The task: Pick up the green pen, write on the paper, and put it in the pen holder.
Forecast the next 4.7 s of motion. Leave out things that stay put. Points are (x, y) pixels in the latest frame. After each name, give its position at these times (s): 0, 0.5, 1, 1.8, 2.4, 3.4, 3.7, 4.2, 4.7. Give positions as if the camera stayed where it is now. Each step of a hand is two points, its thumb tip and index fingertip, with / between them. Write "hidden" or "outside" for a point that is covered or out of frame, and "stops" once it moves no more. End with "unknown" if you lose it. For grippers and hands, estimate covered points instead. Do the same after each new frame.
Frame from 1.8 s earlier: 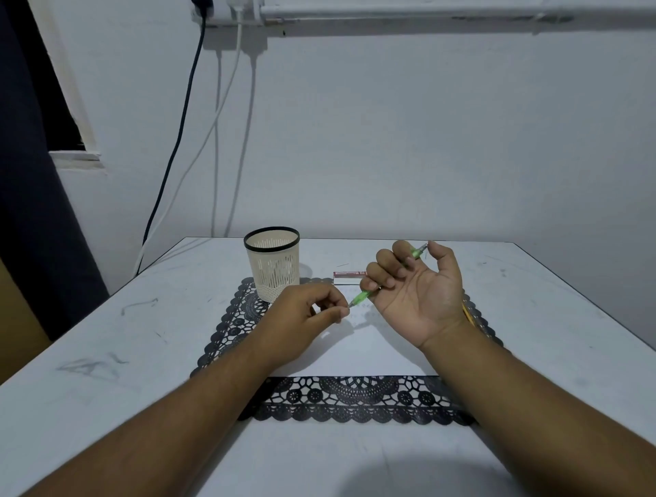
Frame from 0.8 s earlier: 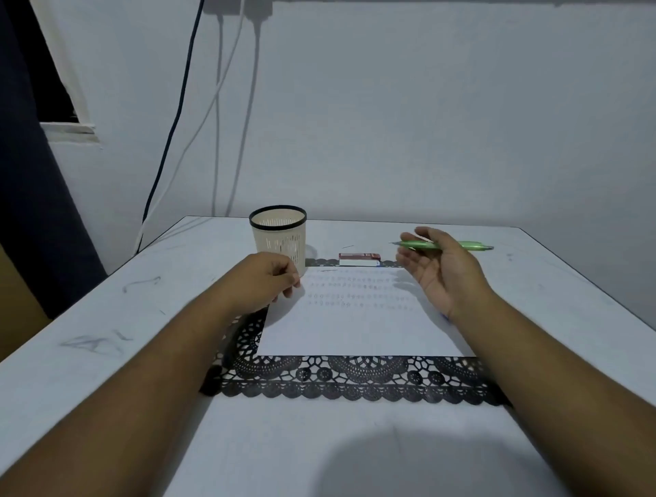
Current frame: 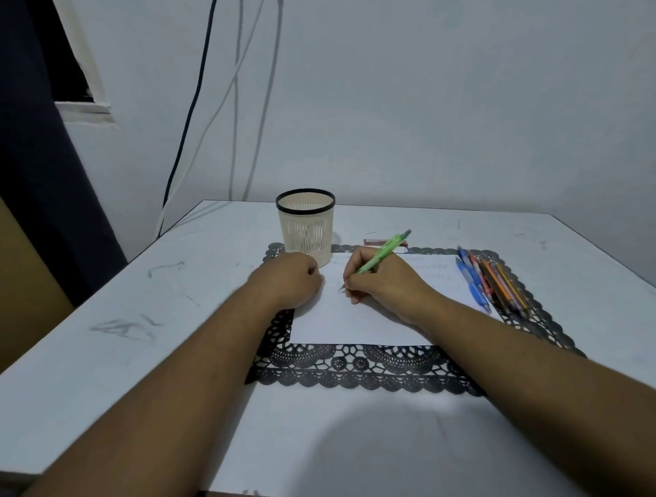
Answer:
right hand: (349, 287)/(347, 280) (346, 292)/(350, 286) (345, 293)/(350, 287) (351, 293)/(358, 288) (350, 292)/(359, 289) (357, 293)/(364, 288) (356, 291)/(365, 289) (360, 288)/(369, 285) (362, 292)/(377, 288)

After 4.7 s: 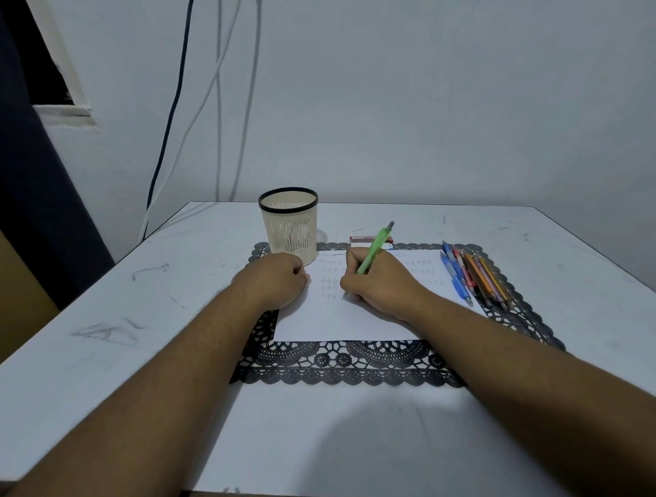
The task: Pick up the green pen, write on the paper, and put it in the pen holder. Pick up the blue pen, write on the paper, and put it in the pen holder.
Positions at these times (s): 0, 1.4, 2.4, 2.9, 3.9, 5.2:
green pen: (370, 257) (414, 224) (302, 192) (301, 227) stops
cream pen holder with black rim: (289, 225) (289, 225) (299, 230) (297, 229) (303, 229) (303, 229)
blue pen: (456, 279) (456, 279) (456, 279) (456, 279) (456, 279) (443, 276)
left hand: (299, 271)/(295, 285) (290, 248)/(258, 205) (310, 249)/(271, 200) (309, 253)/(269, 199) (365, 295)/(362, 270) (365, 297)/(362, 270)
right hand: (345, 287)/(359, 281) (404, 226)/(401, 225) (308, 164)/(303, 154) (323, 175)/(317, 177) (396, 281)/(406, 292) (439, 274)/(461, 281)

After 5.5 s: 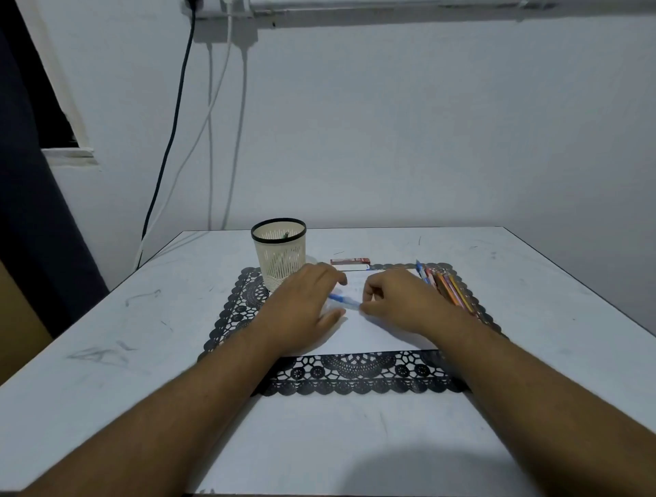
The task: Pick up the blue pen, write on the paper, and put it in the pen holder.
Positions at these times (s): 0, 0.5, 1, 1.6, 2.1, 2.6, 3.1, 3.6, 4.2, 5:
blue pen: (357, 304) (332, 314) (329, 313) (327, 316) (328, 316) (330, 317) (332, 316) (330, 317) (335, 318) (340, 311)
left hand: (344, 309)/(345, 283) (324, 310)/(325, 309) (325, 308)/(329, 308) (326, 309)/(330, 310) (328, 310)/(331, 311) (328, 311)/(332, 311) (331, 311)/(335, 310) (328, 311)/(333, 311) (332, 312)/(337, 313) (340, 305)/(340, 305)
right hand: (361, 305)/(368, 306) (368, 316)/(367, 313) (364, 312)/(368, 313) (351, 299)/(349, 303) (369, 315)/(370, 314) (371, 313)/(373, 316) (375, 311)/(377, 314) (380, 306)/(383, 310) (371, 299)/(367, 308) (371, 264)/(364, 268)

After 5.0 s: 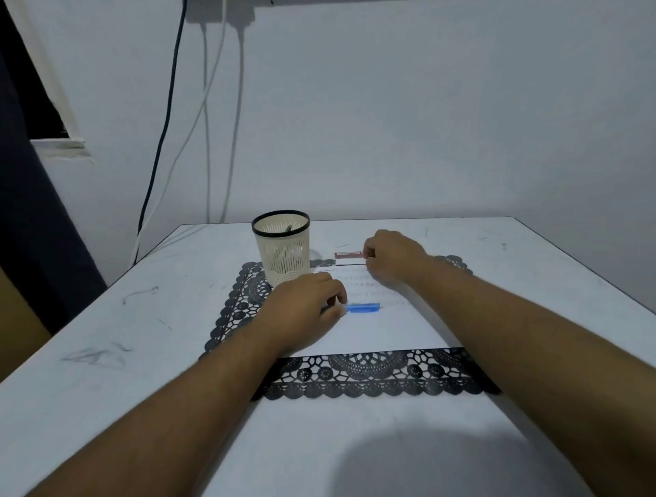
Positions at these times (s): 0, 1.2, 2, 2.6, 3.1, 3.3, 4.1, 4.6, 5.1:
small red pencil lead case: (354, 255) (353, 245) (341, 256) (340, 259) (327, 253) (325, 249) (328, 251) (335, 253) (336, 258)
left hand: (344, 302)/(345, 301) (337, 299)/(336, 297) (338, 271)/(339, 261) (326, 272)/(330, 255) (330, 258)/(332, 241) (325, 252)/(329, 237) (327, 258)/(332, 243) (332, 260)/(339, 245) (329, 275)/(331, 254)
right hand: (375, 257)/(367, 262) (370, 241)/(366, 247) (350, 253)/(347, 238) (352, 258)/(349, 260) (340, 268)/(334, 272) (341, 269)/(332, 272) (346, 270)/(334, 273) (345, 258)/(332, 266) (357, 251)/(355, 254)

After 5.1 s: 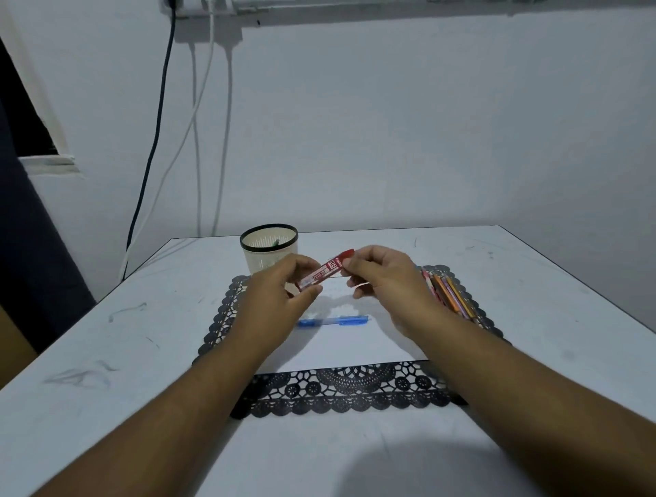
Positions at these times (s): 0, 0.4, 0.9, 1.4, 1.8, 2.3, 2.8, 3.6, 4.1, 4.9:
small red pencil lead case: (325, 271) (340, 269) (323, 266) (322, 268) (316, 266) (322, 270) (358, 247) (326, 266) (316, 260) (332, 276)
left hand: (319, 287)/(321, 267) (333, 296)/(327, 254) (324, 268)/(324, 253) (316, 268)/(323, 253) (314, 269)/(320, 255) (315, 275)/(320, 260) (336, 301)/(330, 256) (326, 272)/(337, 255) (313, 257)/(319, 249) (325, 287)/(340, 280)
right hand: (347, 263)/(345, 265) (354, 259)/(354, 261) (333, 278)/(325, 282) (334, 275)/(325, 283) (335, 273)/(326, 281) (339, 277)/(336, 280) (370, 238)/(370, 240) (333, 277)/(323, 280) (334, 275)/(326, 278) (351, 250)/(353, 257)

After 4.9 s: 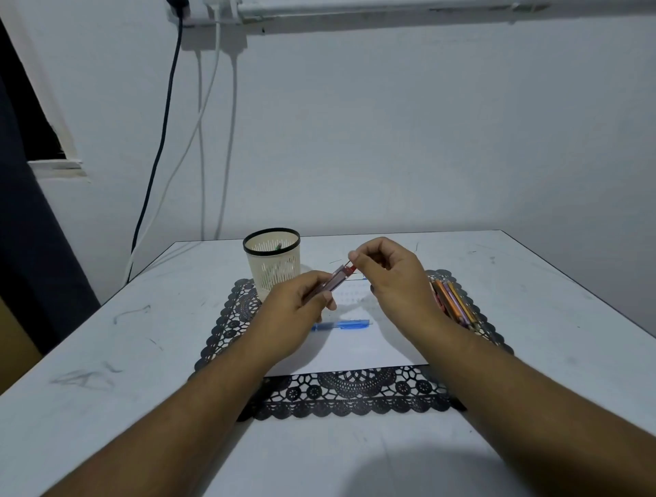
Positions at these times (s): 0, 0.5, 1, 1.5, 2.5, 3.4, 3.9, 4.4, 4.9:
small red pencil lead case: (334, 280) (337, 280) (337, 281) (340, 280) (317, 274) (349, 243) (361, 255) (355, 269) (348, 270)
left hand: (327, 291)/(342, 283) (333, 291)/(346, 285) (331, 292)/(346, 286) (332, 295)/(339, 287) (319, 297)/(338, 257) (348, 238)/(360, 235) (364, 252)/(368, 246) (346, 264)/(364, 252) (342, 322)/(346, 312)
right hand: (353, 254)/(355, 261) (352, 260)/(352, 258) (355, 261)/(353, 256) (362, 250)/(360, 250) (393, 252)/(393, 252) (403, 250)/(402, 251) (404, 254)/(407, 248) (409, 248)/(413, 243) (402, 258)/(405, 249)

